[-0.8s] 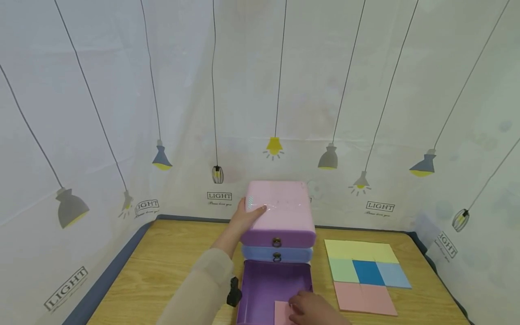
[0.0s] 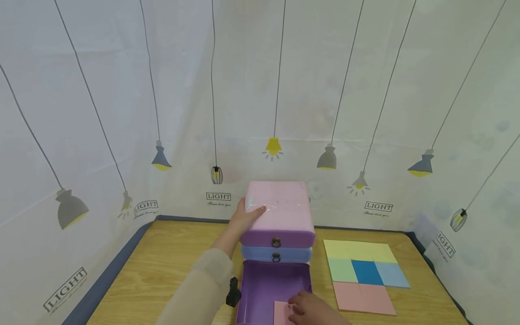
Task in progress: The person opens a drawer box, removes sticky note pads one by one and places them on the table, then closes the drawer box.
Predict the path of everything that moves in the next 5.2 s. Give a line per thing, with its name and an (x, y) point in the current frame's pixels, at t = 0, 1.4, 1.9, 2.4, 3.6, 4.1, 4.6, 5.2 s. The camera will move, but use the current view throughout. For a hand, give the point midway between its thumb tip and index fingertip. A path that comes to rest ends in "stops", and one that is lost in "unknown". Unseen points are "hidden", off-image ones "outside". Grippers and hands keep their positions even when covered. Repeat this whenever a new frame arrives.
pink sticky note pad: (285, 313) (286, 316) (292, 308) (313, 303) (373, 315) (394, 313) (409, 312) (416, 310)
right hand: (288, 305) (290, 307) (295, 293) (315, 286) (366, 299) (383, 297) (410, 293) (413, 293)

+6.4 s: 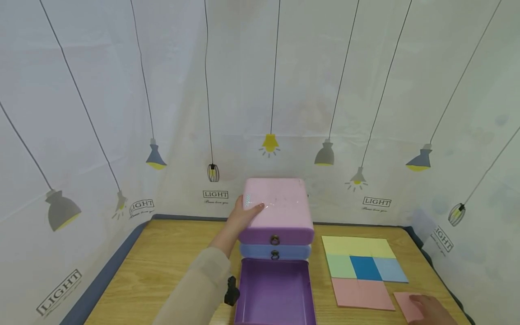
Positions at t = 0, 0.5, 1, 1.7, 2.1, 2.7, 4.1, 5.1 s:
pink sticky note pad: (412, 306) (405, 300) (403, 297) stops
right hand: (403, 307) (399, 302) (398, 298) (396, 297) (390, 295) (353, 284) outside (306, 295)

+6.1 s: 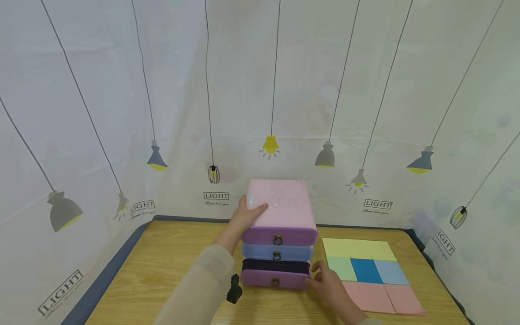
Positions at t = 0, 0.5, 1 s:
right hand: (306, 270) (306, 262) (306, 259)

